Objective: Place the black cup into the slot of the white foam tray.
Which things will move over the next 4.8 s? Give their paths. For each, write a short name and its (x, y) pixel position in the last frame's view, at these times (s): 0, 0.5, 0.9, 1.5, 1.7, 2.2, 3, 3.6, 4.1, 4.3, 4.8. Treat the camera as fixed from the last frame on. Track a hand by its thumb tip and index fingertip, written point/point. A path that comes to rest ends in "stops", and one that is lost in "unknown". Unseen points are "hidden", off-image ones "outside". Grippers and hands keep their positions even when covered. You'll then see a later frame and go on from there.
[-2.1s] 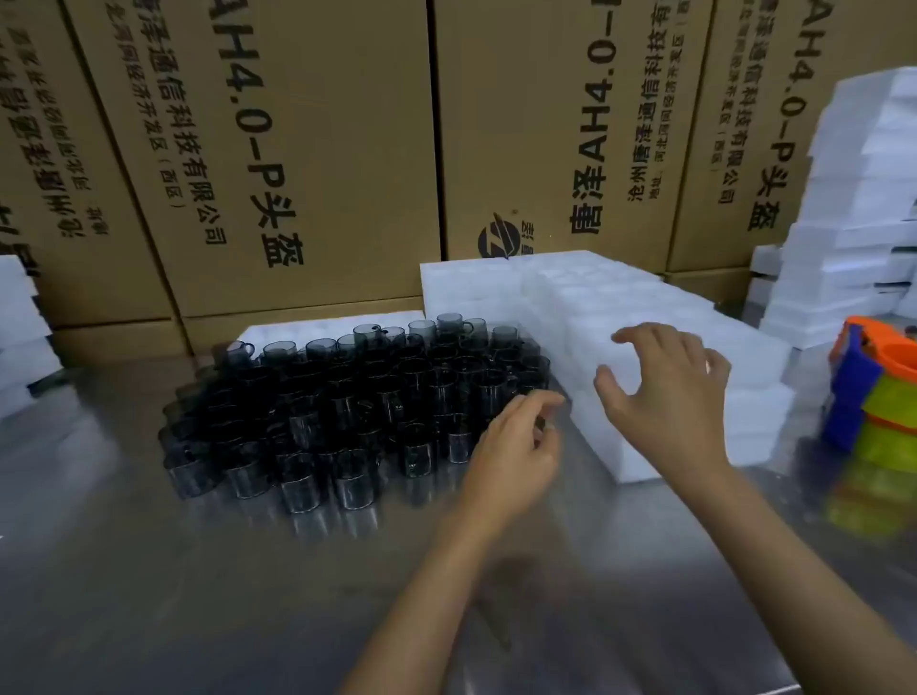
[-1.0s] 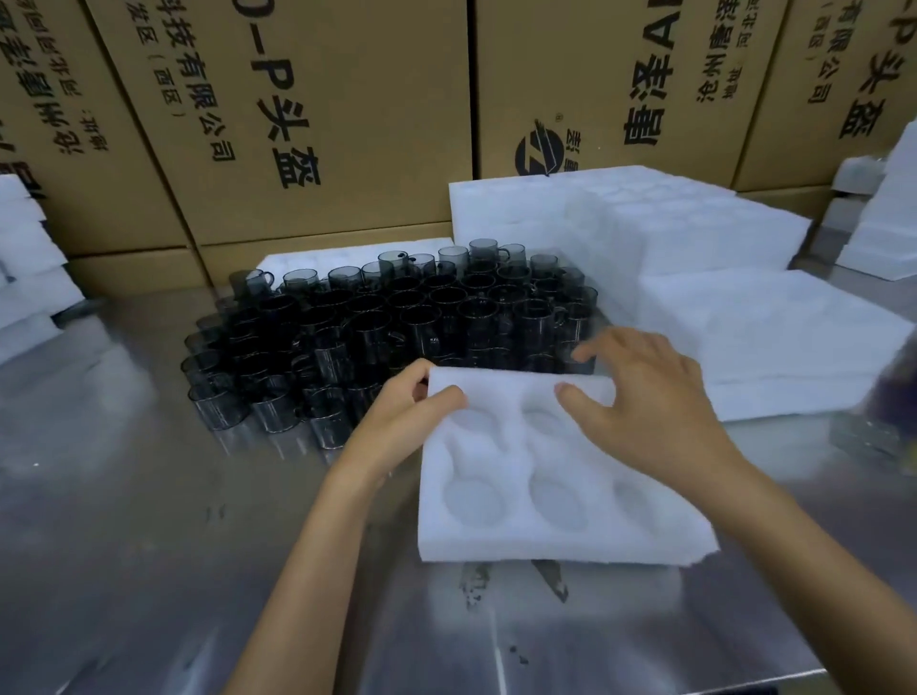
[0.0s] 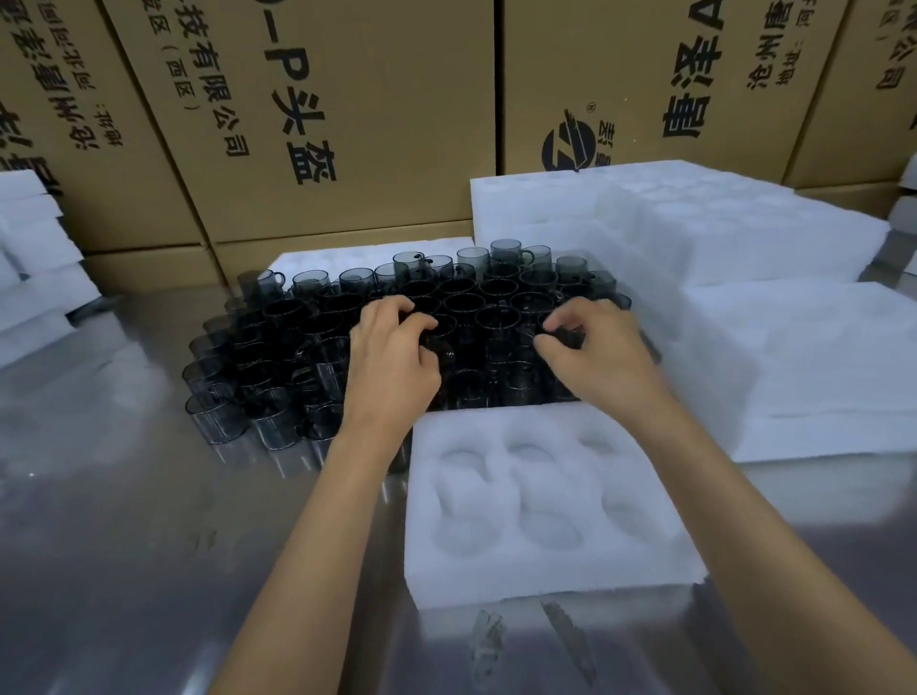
black glass cup: (499, 330) (468, 339) (480, 348) (456, 422) (457, 424) (456, 435) (460, 440) (472, 443) stops
black glass cup: (560, 334) (560, 334) (560, 334) (560, 334) (560, 334) (560, 334) (560, 334) (560, 334) (560, 334) (559, 338) (573, 306)
left hand: (421, 345)/(429, 322) (446, 350)/(451, 342) (482, 384)/(470, 297) (469, 450)/(459, 389) (466, 457)/(466, 391) (463, 452)/(471, 400) (441, 428)/(445, 401) (448, 397)/(467, 385) (476, 411)/(498, 408) (477, 411)/(499, 408) (479, 397)/(492, 371)
right hand: (537, 336)/(542, 328) (491, 341)/(491, 326) (497, 342)/(498, 326) (466, 381)/(464, 415) (462, 400)/(468, 417) (459, 432)/(464, 414) (477, 414)/(482, 414) (541, 353)/(533, 340) (602, 341)/(599, 312) (589, 340)/(581, 342) (605, 330)/(595, 335)

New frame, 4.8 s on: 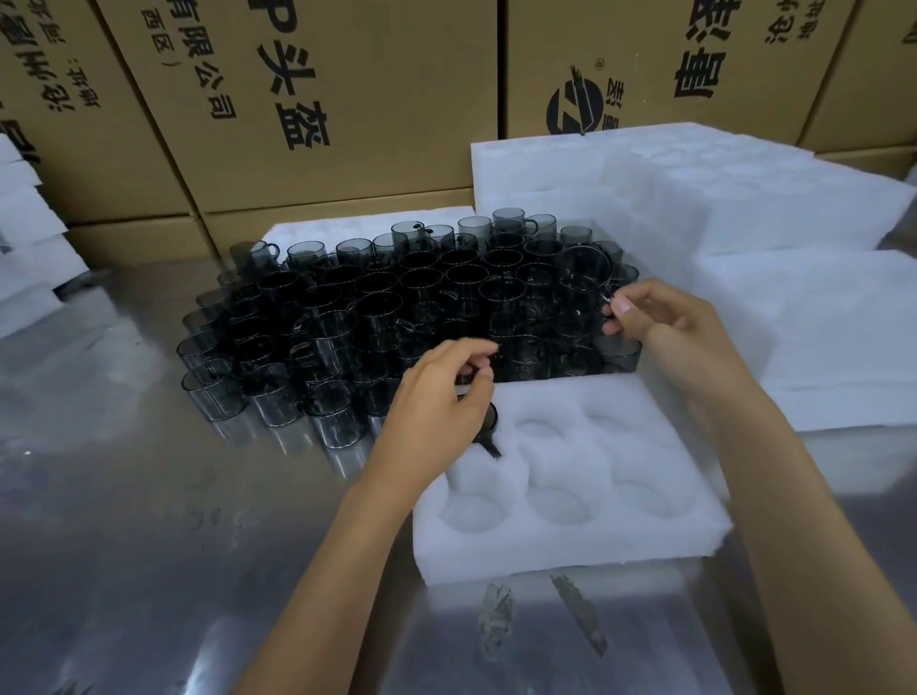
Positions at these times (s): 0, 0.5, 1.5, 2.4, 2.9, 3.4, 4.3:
black glass cup: (585, 277) (496, 341) (548, 402) (546, 403) (546, 408) (545, 414) (534, 411)
left hand: (486, 371)/(499, 345) (487, 378)/(491, 287) (559, 424)/(538, 338) (526, 389)/(535, 352) (529, 393)/(528, 364) (537, 406)/(542, 382) (501, 313)/(507, 289)
right hand: (616, 301)/(606, 307) (536, 373)/(529, 374) (551, 372)/(556, 376) (549, 389)/(539, 376) (549, 384)/(540, 369) (547, 393)/(534, 383) (547, 347)/(539, 348)

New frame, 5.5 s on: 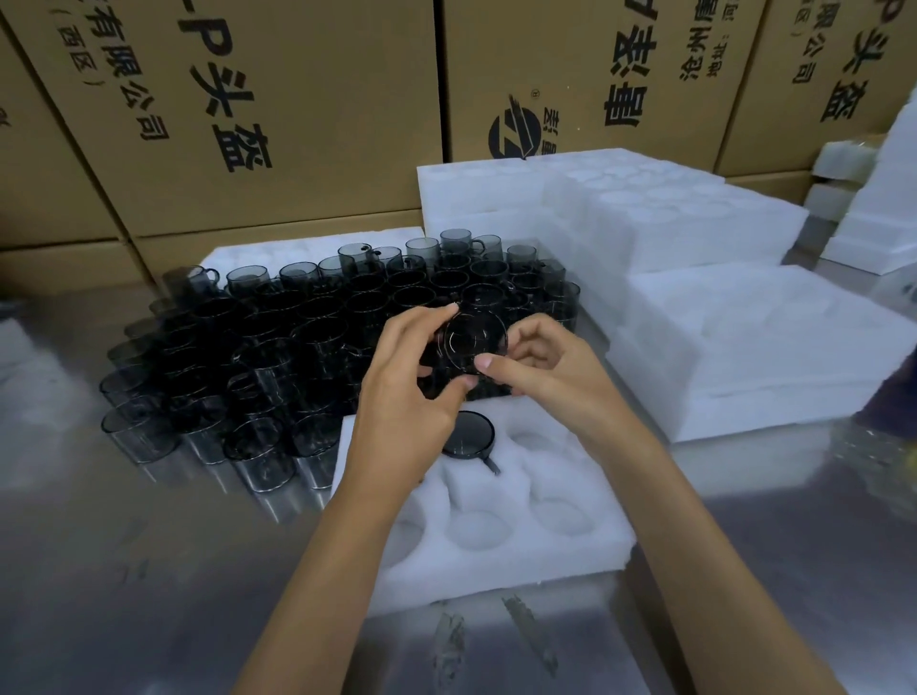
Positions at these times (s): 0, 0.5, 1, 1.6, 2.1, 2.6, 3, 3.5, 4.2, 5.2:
black glass cup: (470, 342) (502, 353) (539, 407) (541, 416) (536, 424) stops
black glass cup: hidden hidden hidden hidden hidden hidden hidden hidden (489, 307) (407, 385)
left hand: (470, 377)/(458, 305) (510, 394)/(487, 321) (548, 429)/(528, 372) (533, 414)/(516, 365) (533, 426)/(530, 384) (536, 428)/(534, 393) (518, 408)/(528, 401) (477, 332)/(480, 294) (504, 306)/(505, 304) (398, 385)/(385, 327)
right hand: (474, 360)/(499, 351) (523, 366)/(530, 356) (581, 357)/(589, 417) (567, 386)/(543, 385) (559, 405)/(546, 385) (557, 410)/(548, 393) (554, 408)/(547, 395) (557, 395)/(547, 392) (558, 395)/(548, 393) (430, 389)/(428, 337)

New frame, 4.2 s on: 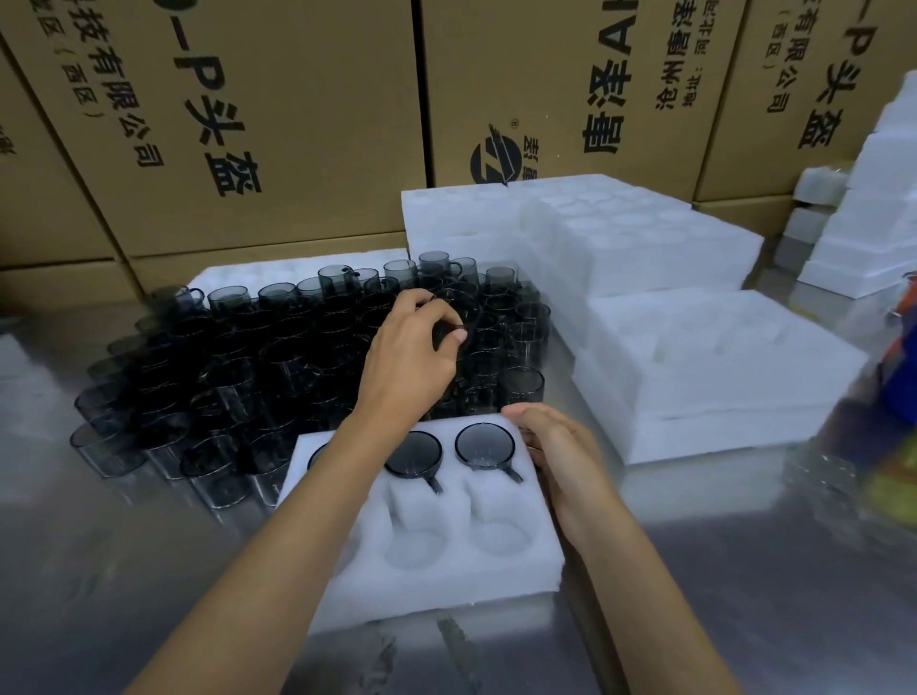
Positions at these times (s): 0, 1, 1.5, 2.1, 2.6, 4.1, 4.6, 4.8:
black glass cup: (441, 330) (332, 407) (315, 434) (272, 547) (287, 559) (296, 563) stops
black glass cup: hidden hidden hidden hidden hidden (219, 406) (362, 431) (387, 460)
left hand: (459, 328)/(461, 326) (339, 405)/(335, 349) (335, 456)/(345, 368) (306, 584)/(310, 465) (291, 543)/(315, 491) (261, 395)/(223, 390) (377, 466)/(354, 381) (391, 507)/(384, 408)
right hand: (509, 416)/(499, 413) (371, 409)/(376, 358) (362, 434)/(359, 375) (322, 558)/(308, 502) (336, 535)/(312, 481) (351, 500)/(347, 447) (416, 410)/(410, 385) (419, 439)/(403, 420)

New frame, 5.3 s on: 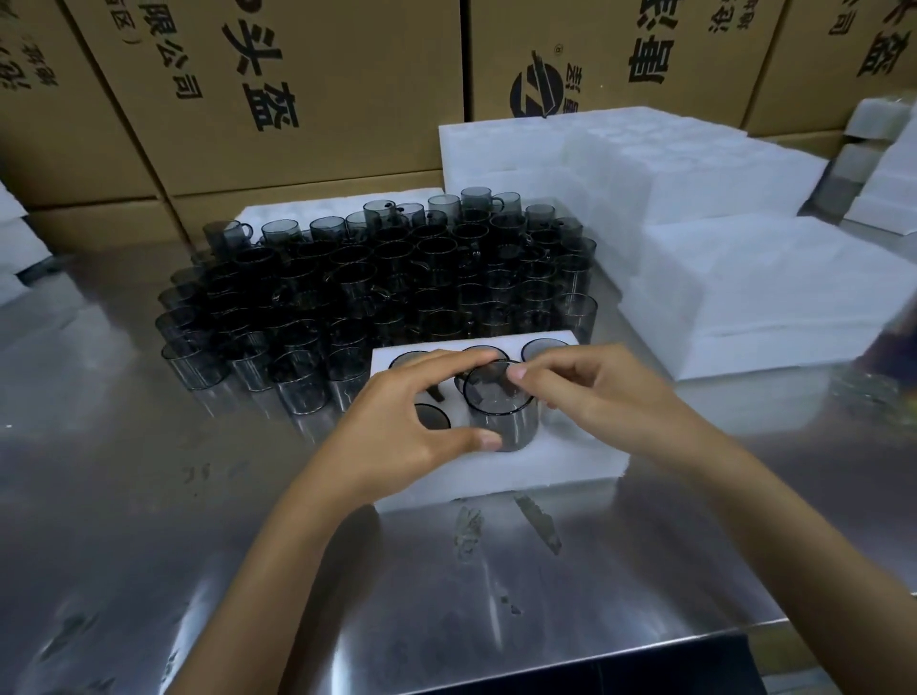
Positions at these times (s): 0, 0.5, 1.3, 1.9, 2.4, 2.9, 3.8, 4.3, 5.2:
black glass cup: (500, 404) (496, 406) (496, 422) stops
black glass cup: hidden hidden hidden (349, 297) (363, 297) (470, 286) (561, 321) (581, 390) (571, 404)
left hand: (498, 441)/(500, 352) (491, 444)/(503, 359) (487, 422)/(462, 340) (365, 301)/(351, 273) (381, 296)/(373, 286) (472, 317)/(458, 310) (550, 354)/(553, 279) (551, 384)/(574, 345) (549, 389)/(527, 335)
right hand: (512, 367)/(507, 393) (507, 382)/(500, 400) (498, 409)/(505, 338) (500, 407)/(509, 341) (502, 409)/(508, 347) (526, 298)/(525, 267) (543, 370)/(566, 290) (568, 430)/(575, 356) (572, 366)/(558, 331)

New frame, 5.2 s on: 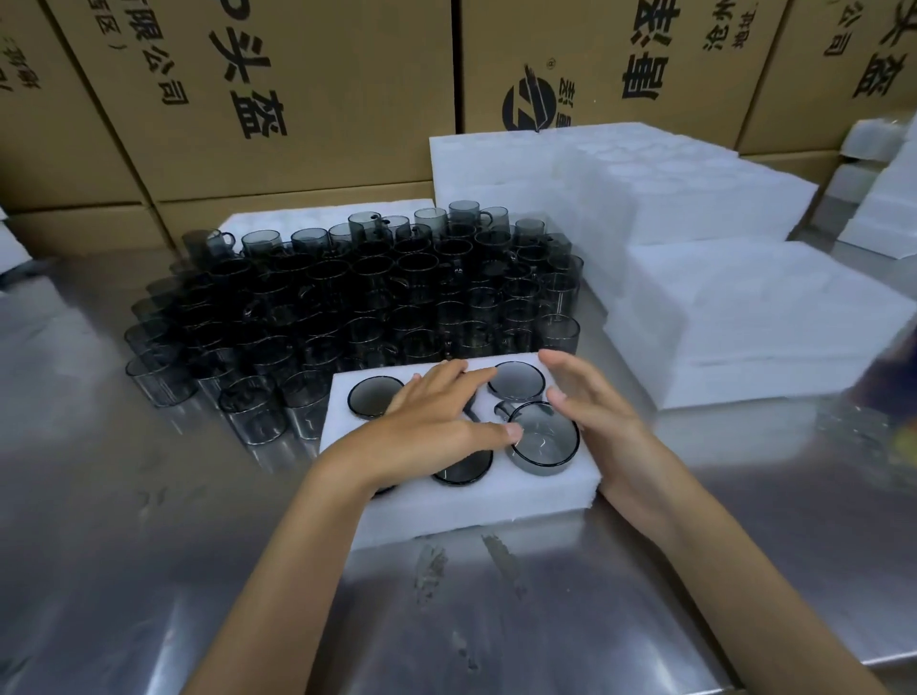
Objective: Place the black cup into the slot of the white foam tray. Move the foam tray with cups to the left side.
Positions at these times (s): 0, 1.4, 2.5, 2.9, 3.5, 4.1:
white foam tray with six slots: (461, 449) (470, 431) (96, 107) (112, 186) (125, 249) (102, 224)
black glass cup: (375, 397) (380, 377) (35, 61) (71, 155) (100, 228) (85, 207)
black glass cup: hidden (457, 374) (94, 56) (118, 153) (137, 226) hidden
black glass cup: (516, 381) (544, 366) (166, 58) (169, 151) (172, 224) hidden
black glass cup: (378, 480) (377, 466) outside (41, 184) (78, 245) (66, 223)
black glass cup: (461, 460) (470, 461) (62, 102) (93, 181) (116, 242) (100, 220)
black glass cup: (543, 437) (558, 461) (134, 100) (146, 179) (156, 240) hidden
left hand: (519, 421)/(502, 361) (374, 407)/(354, 347) (92, 106)/(91, 122) unknown
right hand: (544, 397)/(533, 358) (567, 392)/(589, 365) (374, 143)/(363, 153) (344, 153)/(330, 149) (342, 162)/(328, 157) (359, 139)/(339, 129)

